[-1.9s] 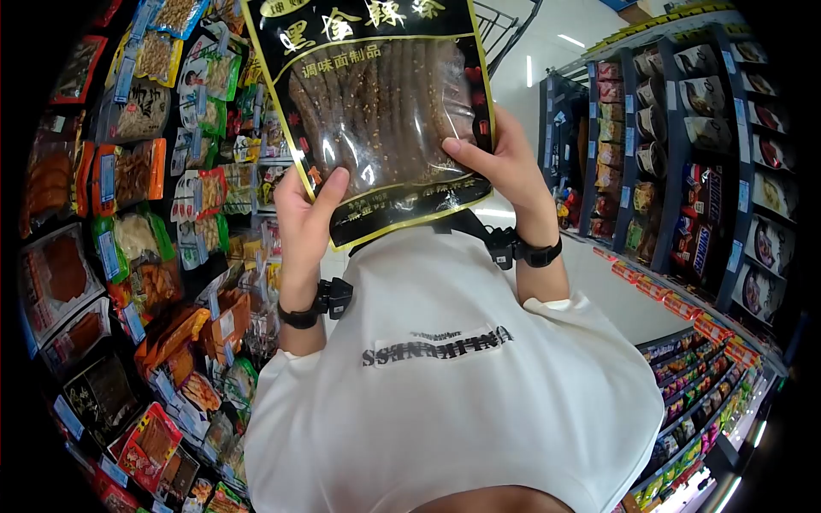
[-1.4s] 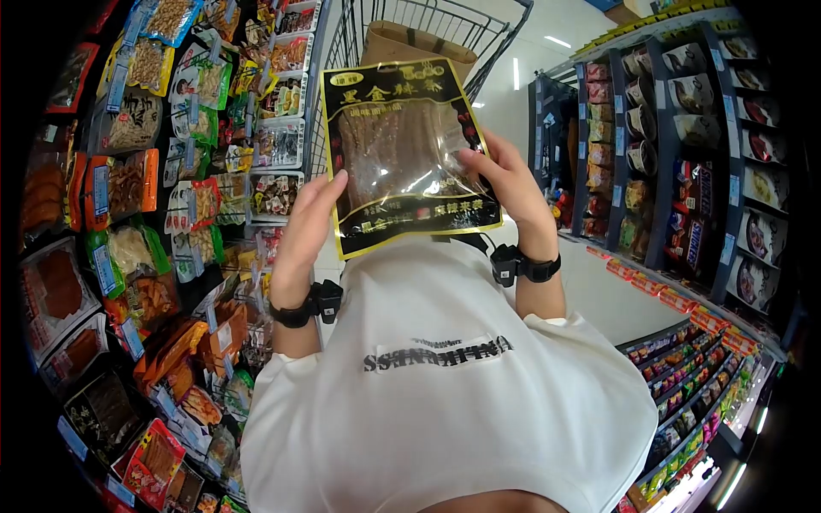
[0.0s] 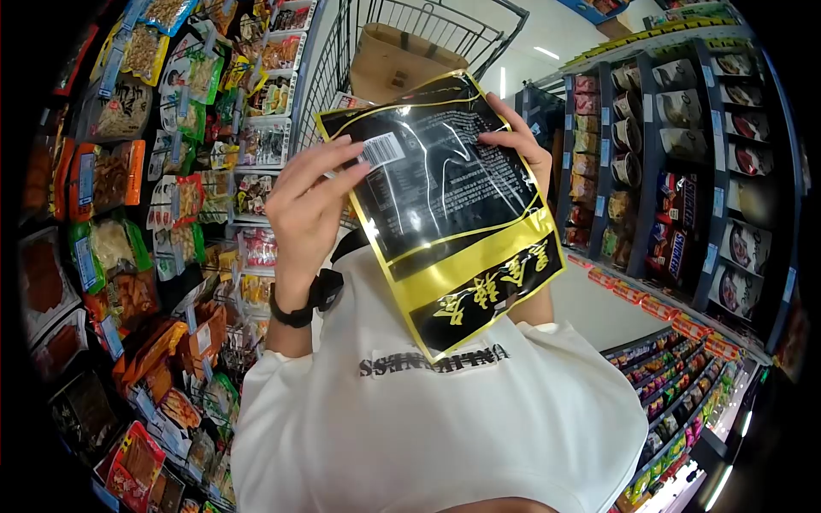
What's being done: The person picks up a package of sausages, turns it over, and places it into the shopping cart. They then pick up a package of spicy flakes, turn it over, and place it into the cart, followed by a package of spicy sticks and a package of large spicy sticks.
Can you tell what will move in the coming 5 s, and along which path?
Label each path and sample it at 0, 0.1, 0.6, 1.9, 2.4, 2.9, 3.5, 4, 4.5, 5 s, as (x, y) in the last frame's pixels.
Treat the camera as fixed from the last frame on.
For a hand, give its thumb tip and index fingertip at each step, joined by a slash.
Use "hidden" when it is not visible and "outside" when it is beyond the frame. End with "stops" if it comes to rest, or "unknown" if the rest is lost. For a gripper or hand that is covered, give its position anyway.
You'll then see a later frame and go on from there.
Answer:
black and gold spicy strips package: (443, 205) (461, 215) (393, 174) (379, 182) (377, 183) (375, 184) (383, 187) stops
left hand: (343, 179)/(365, 162) (346, 176)/(360, 161) (356, 178)/(353, 182) (355, 219)/(354, 213) (378, 223)/(379, 213) (360, 219)/(364, 215) (325, 243)/(326, 235) (319, 348)/(318, 344) (295, 424)/(290, 419) (301, 478)/(297, 474)
right hand: (482, 158)/(483, 134) (485, 159)/(483, 132) (422, 181)/(424, 177) (406, 211)/(404, 211) (420, 217)/(421, 217) (425, 216)/(424, 217) (384, 246)/(383, 230) (402, 251)/(393, 233) (395, 242)/(396, 243) (315, 354)/(311, 347)

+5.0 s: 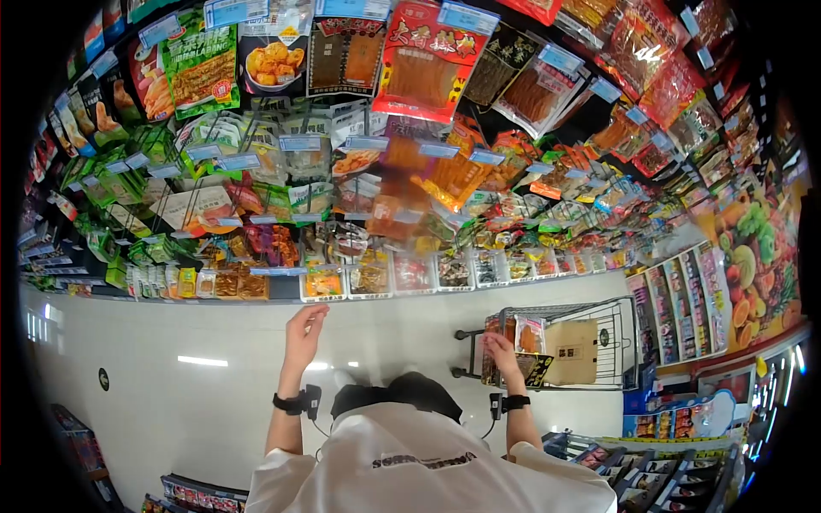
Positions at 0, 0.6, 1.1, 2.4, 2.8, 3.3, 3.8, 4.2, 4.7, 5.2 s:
red large spicy sticks package: (427, 64) (427, 64) (427, 64) (434, 77) (438, 83) (452, 107) (434, 129) (400, 160) (378, 255) (467, 311)
left hand: (322, 314)/(326, 308) (306, 264)/(311, 259) (369, 144)/(372, 137) (387, 129)/(376, 109) (398, 133)/(382, 107) (401, 153)/(394, 142) (390, 171)/(389, 179) (352, 214)/(361, 218) (321, 327)/(331, 333) (400, 364)/(398, 363)
right hand: (490, 339)/(486, 336) (510, 204)/(505, 191) (474, 110)/(485, 95) (479, 106)/(474, 107) (483, 112)/(476, 111) (495, 132)/(489, 127) (474, 156)/(466, 149) (446, 185)/(438, 176) (433, 288)/(426, 279) (509, 353)/(503, 351)

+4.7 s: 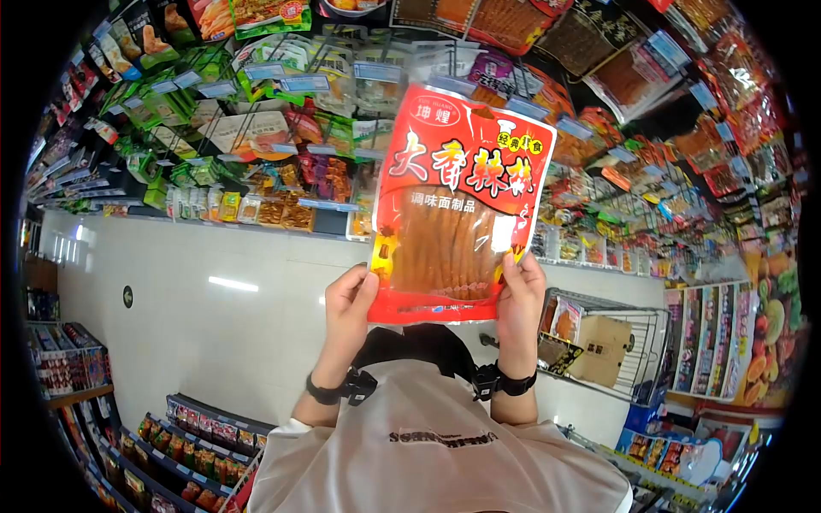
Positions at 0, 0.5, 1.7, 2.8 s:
red large spicy sticks package: (455, 205) (559, 303) (632, 456) (621, 355)
left hand: (375, 275)/(384, 283) (453, 330)/(451, 328) (598, 454)/(601, 444) (601, 350)/(598, 343)
right hand: (509, 255)/(503, 242) (567, 343)/(562, 339) (611, 466)/(614, 456) (604, 380)/(601, 382)

